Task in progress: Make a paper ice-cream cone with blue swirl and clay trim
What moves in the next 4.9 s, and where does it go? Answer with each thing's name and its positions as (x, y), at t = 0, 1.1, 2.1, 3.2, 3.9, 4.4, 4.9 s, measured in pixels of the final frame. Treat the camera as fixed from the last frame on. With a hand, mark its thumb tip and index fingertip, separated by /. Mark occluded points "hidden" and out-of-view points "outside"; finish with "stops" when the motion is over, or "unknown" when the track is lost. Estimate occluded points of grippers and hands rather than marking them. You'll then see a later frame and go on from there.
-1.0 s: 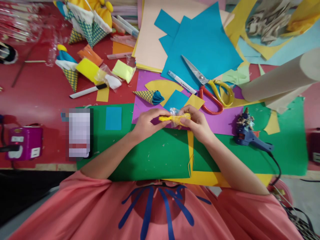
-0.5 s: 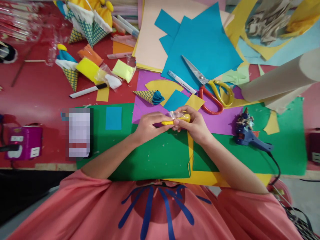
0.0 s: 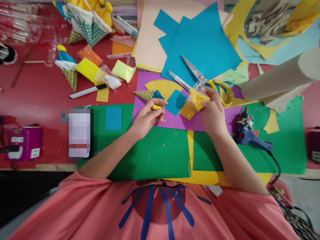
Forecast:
plastic bag of yellow clay: (198, 98) (188, 97) stops
small yellow clay ball: (157, 107) (166, 118) (170, 121) (163, 121) (159, 120) stops
left hand: (165, 110)/(165, 104) (168, 113)/(170, 119) (174, 124)/(174, 115) (167, 112)/(168, 122) (162, 110)/(158, 119) (165, 113)/(168, 117) (168, 121)/(168, 123)
right hand: (202, 97)/(201, 87) (176, 120)/(172, 116) (184, 118)/(179, 117) (179, 121)/(177, 124) (183, 114)/(177, 115) (181, 113)/(179, 116) (173, 119)/(172, 122)

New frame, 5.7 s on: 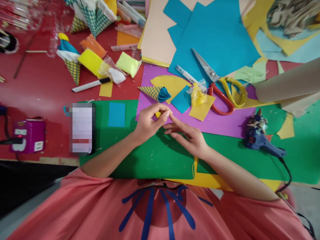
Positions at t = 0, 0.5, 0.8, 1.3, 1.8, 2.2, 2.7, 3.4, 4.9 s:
small yellow clay ball: (158, 115) (162, 117) (165, 118) (177, 122) (179, 124) (179, 126) (176, 127) (179, 126) (175, 125)
left hand: (170, 112)/(169, 116) (168, 111)/(163, 121) (179, 120)/(179, 103) (171, 113)/(188, 107) (181, 130)/(188, 115) (182, 142)/(188, 118) (181, 134)/(186, 122) (182, 136)/(187, 120) (180, 132)/(190, 117)
right hand: (172, 136)/(167, 117) (182, 126)/(185, 124) (185, 121)/(181, 120) (176, 126)/(174, 116) (181, 122)/(175, 123) (182, 125)/(173, 129) (181, 127)/(171, 127) (183, 125)/(174, 125) (180, 125)/(171, 133)

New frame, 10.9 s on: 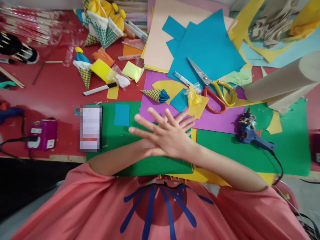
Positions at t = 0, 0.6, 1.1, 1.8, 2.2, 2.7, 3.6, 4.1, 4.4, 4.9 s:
small yellow clay ball: hidden (171, 122) (189, 110) (190, 107) (187, 108) (185, 108) (184, 110) stops
paper ice-cream cone with blue swirl: (156, 95) (156, 95) (156, 95) (165, 114) (162, 111) (165, 113) (166, 114) stops
left hand: (173, 106)/(189, 99) (161, 108)/(180, 110) (151, 97)/(155, 95) (162, 118)/(172, 109) (166, 121)/(166, 103) (170, 124)/(169, 103) (170, 126)/(168, 105) stops
right hand: (143, 160)/(129, 131) (170, 129)/(165, 114) (189, 107)/(181, 112) (193, 107)/(188, 100) (190, 108)/(185, 105) (188, 109)/(184, 105) (186, 109)/(184, 107) (184, 111)/(184, 107) (183, 111)/(183, 108) (182, 113)/(182, 109)

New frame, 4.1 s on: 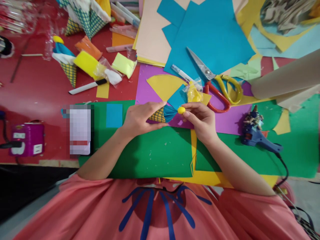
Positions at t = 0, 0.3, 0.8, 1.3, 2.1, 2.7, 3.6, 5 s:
small yellow clay ball: (182, 110) (181, 111) (180, 112) (178, 104) (164, 107) (160, 112) (161, 111) (159, 112)
paper ice-cream cone with blue swirl: (162, 115) (162, 115) (163, 116) (160, 110) (178, 116) (176, 118) stops
left hand: (166, 126)/(165, 103) (166, 127)/(165, 104) (166, 128)/(167, 105) (168, 122)/(163, 99) (162, 118)/(162, 94) (162, 116)/(164, 107) (166, 124)/(170, 104) (163, 117)/(163, 109)
right hand: (183, 112)/(182, 107) (182, 112)/(182, 108) (181, 114)/(180, 110) (194, 110)/(192, 95) (171, 126)/(175, 110) (172, 126)/(173, 110) (171, 126)/(174, 107) (173, 125)/(172, 105)

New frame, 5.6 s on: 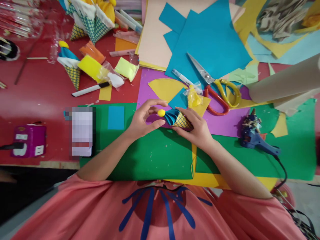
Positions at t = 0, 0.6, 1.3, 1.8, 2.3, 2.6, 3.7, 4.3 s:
small yellow clay ball: (162, 113) (167, 105) (148, 95) (148, 98) stops
paper ice-cream cone with blue swirl: (178, 119) (175, 122) (134, 99) (130, 99) stops
plastic bag of white clay: (114, 78) (114, 78) (114, 78) (116, 80) (169, 124) (176, 119) (172, 111) (174, 117)
left hand: (165, 124)/(165, 103) (160, 121)/(160, 88) (136, 105)/(138, 89) (116, 84)/(120, 71) (170, 126)/(172, 125) (151, 98)/(155, 111) (175, 123)/(170, 123) (173, 124)/(163, 128)
right hand: (173, 128)/(173, 108) (178, 122)/(173, 111) (188, 110)/(189, 115) (202, 107)/(198, 127) (183, 124)/(177, 111) (184, 117)/(186, 115) (174, 118)/(176, 122) (173, 125)/(176, 126)

